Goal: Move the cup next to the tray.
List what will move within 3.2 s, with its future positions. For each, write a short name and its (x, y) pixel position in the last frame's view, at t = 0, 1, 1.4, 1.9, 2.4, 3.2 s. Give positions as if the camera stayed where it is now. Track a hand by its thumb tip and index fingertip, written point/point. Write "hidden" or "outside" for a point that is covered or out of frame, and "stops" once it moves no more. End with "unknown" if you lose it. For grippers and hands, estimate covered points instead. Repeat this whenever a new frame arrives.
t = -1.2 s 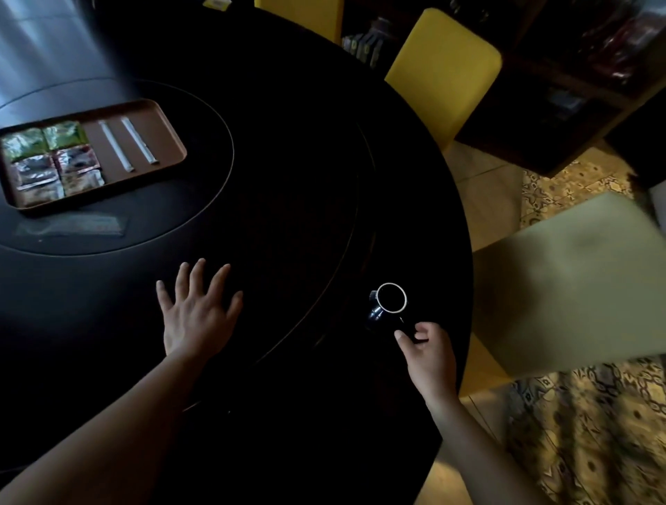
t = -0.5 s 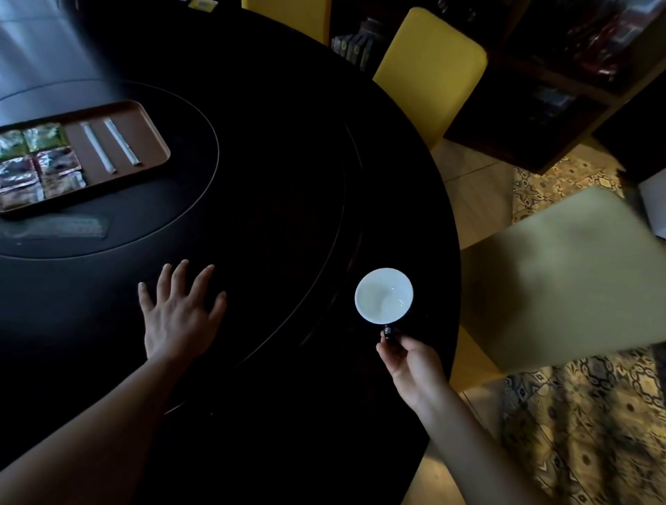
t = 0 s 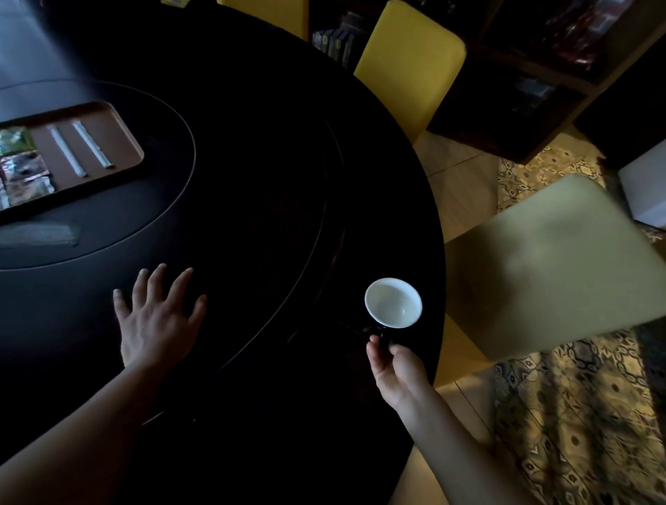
black cup with white interior: (392, 306) (402, 314) (398, 304) (287, 217) (180, 158) (149, 115)
left hand: (201, 298)/(185, 271) (200, 299)/(184, 271) (181, 291)/(174, 272) (90, 264)/(63, 251) (89, 264)/(57, 247) (93, 267)/(61, 252)
right hand: (385, 344)/(378, 336) (400, 339)/(397, 354) (396, 329)/(397, 344) (299, 246)/(307, 259) (192, 173)/(203, 186) (159, 131)/(169, 144)

